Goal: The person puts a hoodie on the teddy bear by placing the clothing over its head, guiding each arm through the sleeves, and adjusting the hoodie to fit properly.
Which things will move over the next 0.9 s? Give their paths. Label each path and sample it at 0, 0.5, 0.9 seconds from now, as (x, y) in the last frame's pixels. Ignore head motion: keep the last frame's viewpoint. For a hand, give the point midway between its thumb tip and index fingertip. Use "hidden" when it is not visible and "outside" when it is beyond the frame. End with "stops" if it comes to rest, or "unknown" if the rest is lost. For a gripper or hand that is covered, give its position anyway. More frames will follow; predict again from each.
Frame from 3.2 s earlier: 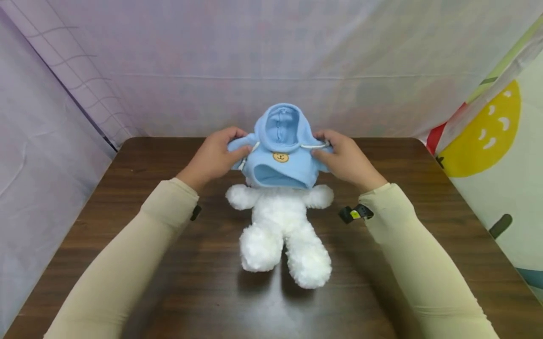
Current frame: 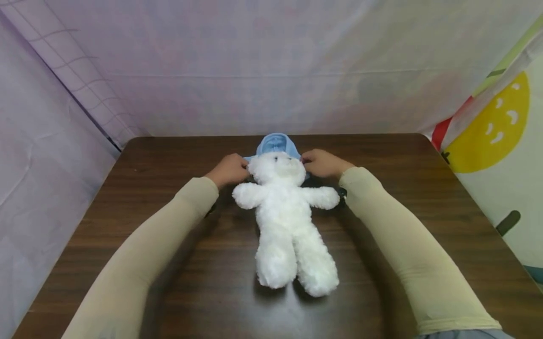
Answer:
left hand: (252, 172) (260, 162) (261, 166)

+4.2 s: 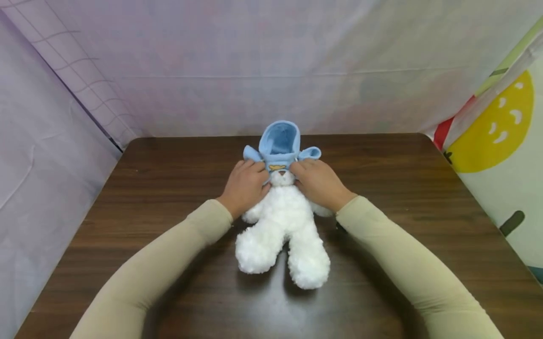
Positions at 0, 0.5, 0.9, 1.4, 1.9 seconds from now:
light blue toy hoodie: (279, 159) (279, 158) (283, 152) (278, 170) (280, 168)
left hand: (273, 183) (273, 180) (280, 175) (279, 182) (280, 197)
right hand: (301, 175) (301, 175) (301, 171) (303, 179) (305, 186)

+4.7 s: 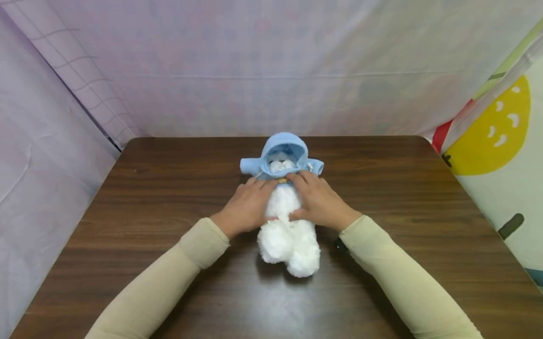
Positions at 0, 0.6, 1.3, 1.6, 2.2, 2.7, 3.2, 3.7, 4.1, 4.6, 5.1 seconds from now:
white teddy bear: (283, 205) (282, 207) (289, 206) (290, 207) (293, 206) (300, 205) (298, 207) (299, 207) (304, 203) (285, 198) (284, 196)
light blue toy hoodie: (283, 175) (281, 180) (277, 174) (278, 176) (285, 172) (279, 157) (276, 160) (270, 155) (275, 149) (259, 158) (280, 153)
left hand: (286, 198) (281, 198) (287, 200) (287, 205) (291, 202) (298, 199) (296, 194) (294, 191) (294, 183) (279, 187) (280, 195)
right hand: (295, 196) (294, 199) (316, 187) (321, 186) (319, 192) (315, 177) (312, 182) (310, 180) (311, 175) (306, 180) (301, 188)

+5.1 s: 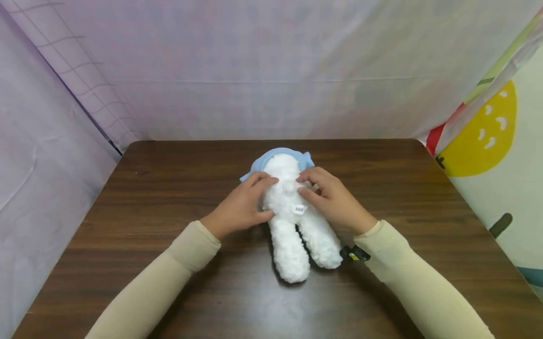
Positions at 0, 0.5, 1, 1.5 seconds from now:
left hand: (283, 195) (293, 198) (294, 185) (292, 188)
right hand: (303, 188) (311, 205) (308, 205) (303, 187)

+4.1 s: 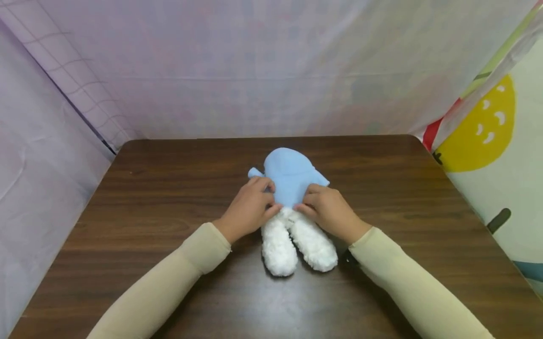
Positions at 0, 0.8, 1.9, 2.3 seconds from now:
left hand: (284, 207) (292, 190) (288, 201) (289, 189)
right hand: (306, 209) (300, 192) (305, 200) (303, 189)

